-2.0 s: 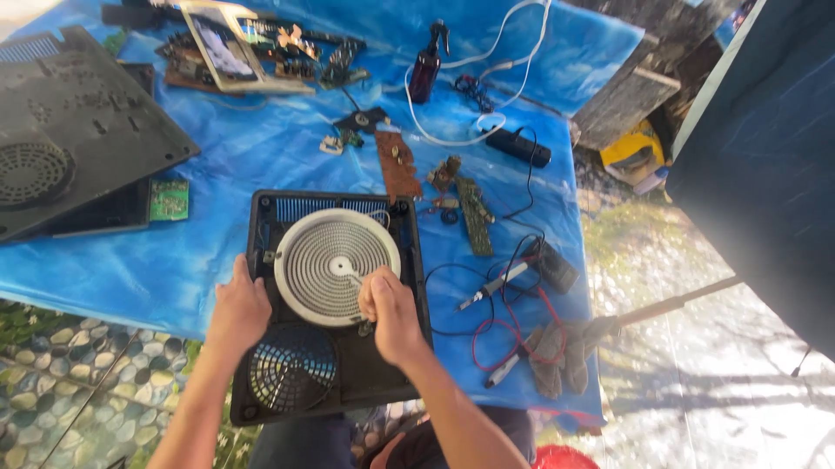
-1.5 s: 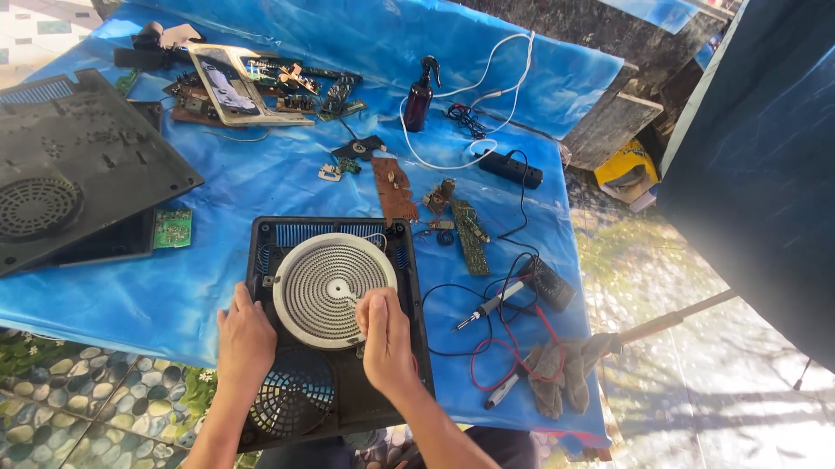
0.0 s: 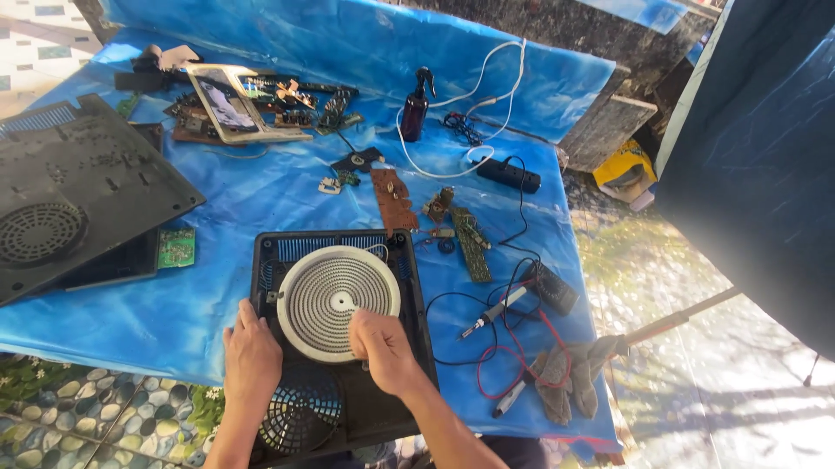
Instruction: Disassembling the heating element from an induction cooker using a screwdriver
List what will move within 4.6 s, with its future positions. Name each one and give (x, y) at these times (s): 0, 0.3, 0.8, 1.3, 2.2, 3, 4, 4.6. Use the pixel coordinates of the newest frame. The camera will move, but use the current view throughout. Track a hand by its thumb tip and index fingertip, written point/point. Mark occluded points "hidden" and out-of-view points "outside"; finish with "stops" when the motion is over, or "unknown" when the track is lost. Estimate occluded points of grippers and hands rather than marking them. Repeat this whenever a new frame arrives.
right hand: (357, 323)/(368, 356) (352, 348)/(376, 377) (374, 311)/(377, 341) (386, 314)/(383, 355) (368, 335)/(371, 339) (369, 345)/(372, 332) (379, 361)/(371, 365) (357, 424)/(358, 418)

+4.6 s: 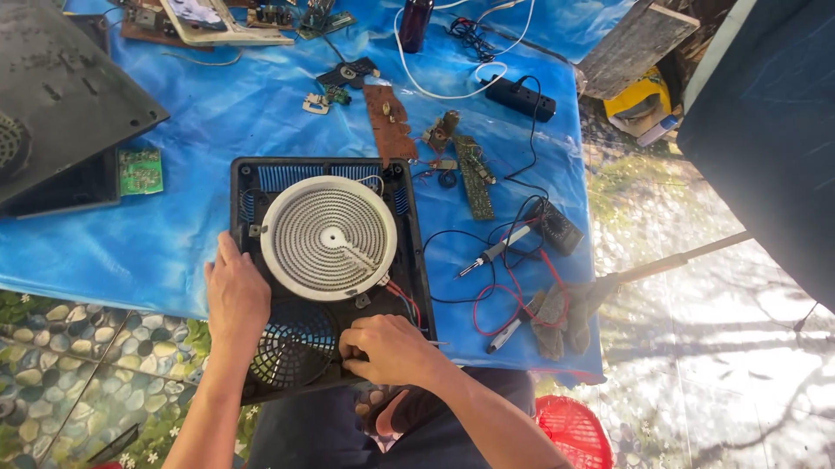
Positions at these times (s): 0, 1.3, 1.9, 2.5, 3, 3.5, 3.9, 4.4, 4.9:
right hand: (349, 364)/(349, 358) (422, 181)/(424, 178) (419, 168)/(419, 167) (390, 181)/(393, 186) (379, 207)/(385, 215) (377, 206)/(394, 231) (377, 209)/(395, 231) (379, 213)/(394, 231) (375, 225)/(379, 219)

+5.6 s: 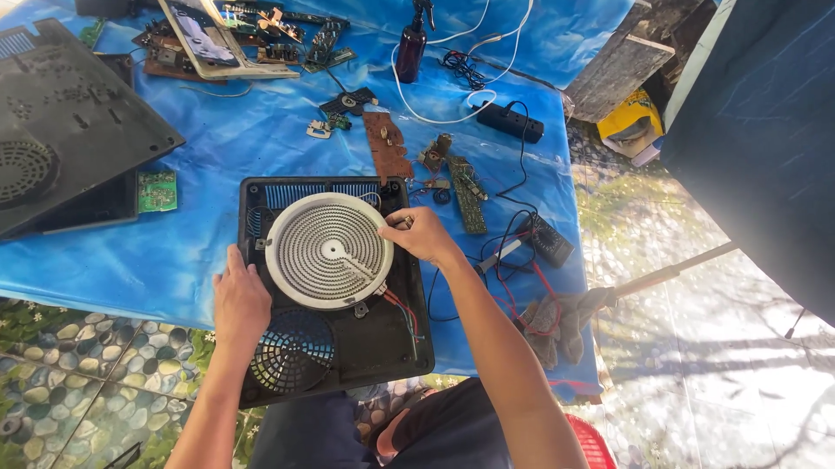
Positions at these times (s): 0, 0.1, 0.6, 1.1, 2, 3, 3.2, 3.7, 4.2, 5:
small stubby screwdriver: (403, 224) (404, 224) (401, 223) (388, 210) hidden hidden hidden hidden hidden hidden
left hand: (250, 268)/(236, 248) (251, 268)/(237, 247) (249, 270)/(235, 247) (258, 272)/(252, 242) (254, 280)/(232, 243) (293, 303)/(333, 266) (279, 307)/(336, 268) (298, 304)/(336, 265) (300, 304)/(338, 270) (292, 303)/(339, 269)
right hand: (377, 228)/(381, 225) (378, 231)/(380, 224) (380, 237)/(383, 226) (369, 218)/(381, 204) (353, 315)/(361, 309) (354, 309)/(360, 306) (354, 308)/(363, 302) (355, 301)/(360, 303) (356, 302)/(363, 299) (357, 302)/(368, 295)

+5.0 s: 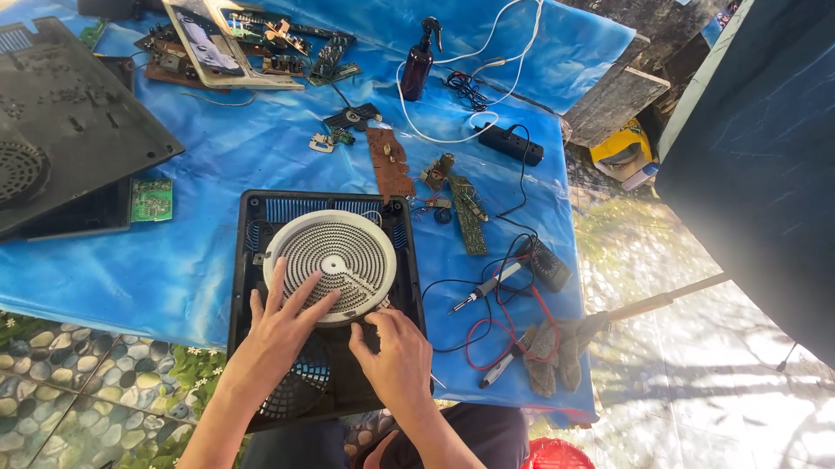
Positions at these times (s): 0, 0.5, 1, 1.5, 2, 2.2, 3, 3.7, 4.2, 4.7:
left hand: (288, 325)/(339, 292) (288, 324)/(340, 291) (296, 323)/(339, 290) (296, 325)/(340, 289) (307, 321)/(336, 291) stops

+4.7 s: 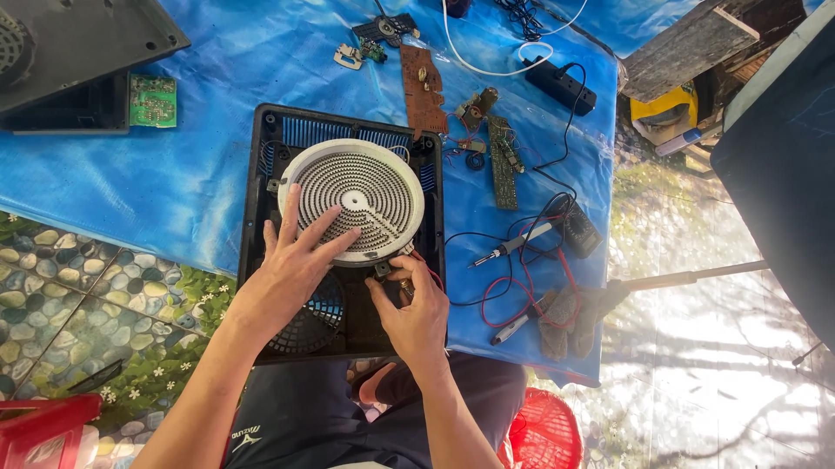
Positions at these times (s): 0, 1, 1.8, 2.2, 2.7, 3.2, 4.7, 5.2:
left hand: (325, 262)/(357, 232) (326, 261)/(358, 230) (326, 260)/(357, 231) (324, 262)/(357, 232) (325, 259)/(357, 230) (329, 259)/(361, 231) (305, 241)/(297, 236) (278, 223)/(283, 227)
right hand: (372, 281)/(392, 267) (380, 275)/(390, 263) (374, 266)/(387, 265) (370, 272)/(391, 262) (371, 264)/(386, 266) (381, 262)/(389, 263) (395, 182)/(413, 202) (400, 173)/(408, 194)

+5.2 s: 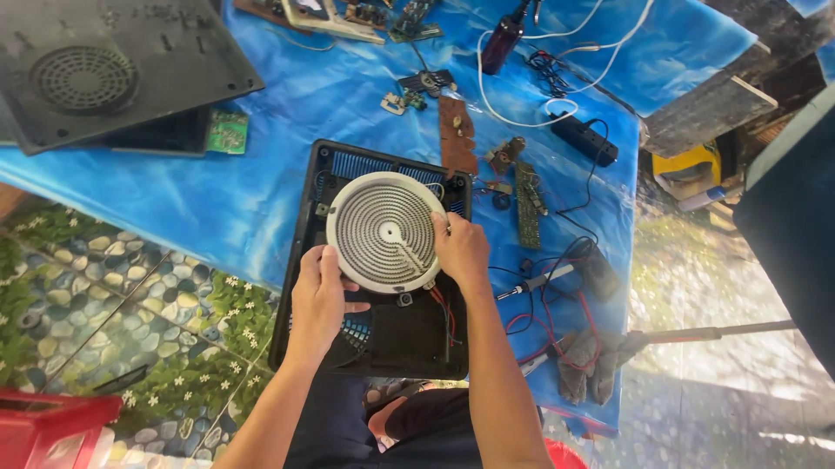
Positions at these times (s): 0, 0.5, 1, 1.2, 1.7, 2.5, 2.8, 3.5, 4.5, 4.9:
round white heating element: (388, 232) (387, 233) (388, 236) (389, 233) (391, 236) (387, 236) (389, 231) (391, 235) (399, 240) (433, 248)
small stubby screwdriver: hidden hidden hidden hidden hidden hidden (458, 227) (464, 196) hidden hidden
left hand: (330, 248)/(329, 253) (348, 277)/(362, 292) (355, 260)/(357, 266) (357, 262)/(359, 275) (372, 267)/(363, 280) (347, 260)/(354, 273) (352, 259)/(353, 267) (355, 260)/(358, 267) (368, 261)/(363, 266) (407, 274)/(397, 279)
right hand: (435, 213)/(440, 232) (434, 213)/(441, 240) (436, 213)/(439, 242) (436, 215)/(440, 241) (440, 215)/(443, 244) (435, 220)/(432, 226) (439, 208)/(436, 210) (444, 186)/(446, 188) (441, 184)/(439, 195) (466, 194)/(469, 191)

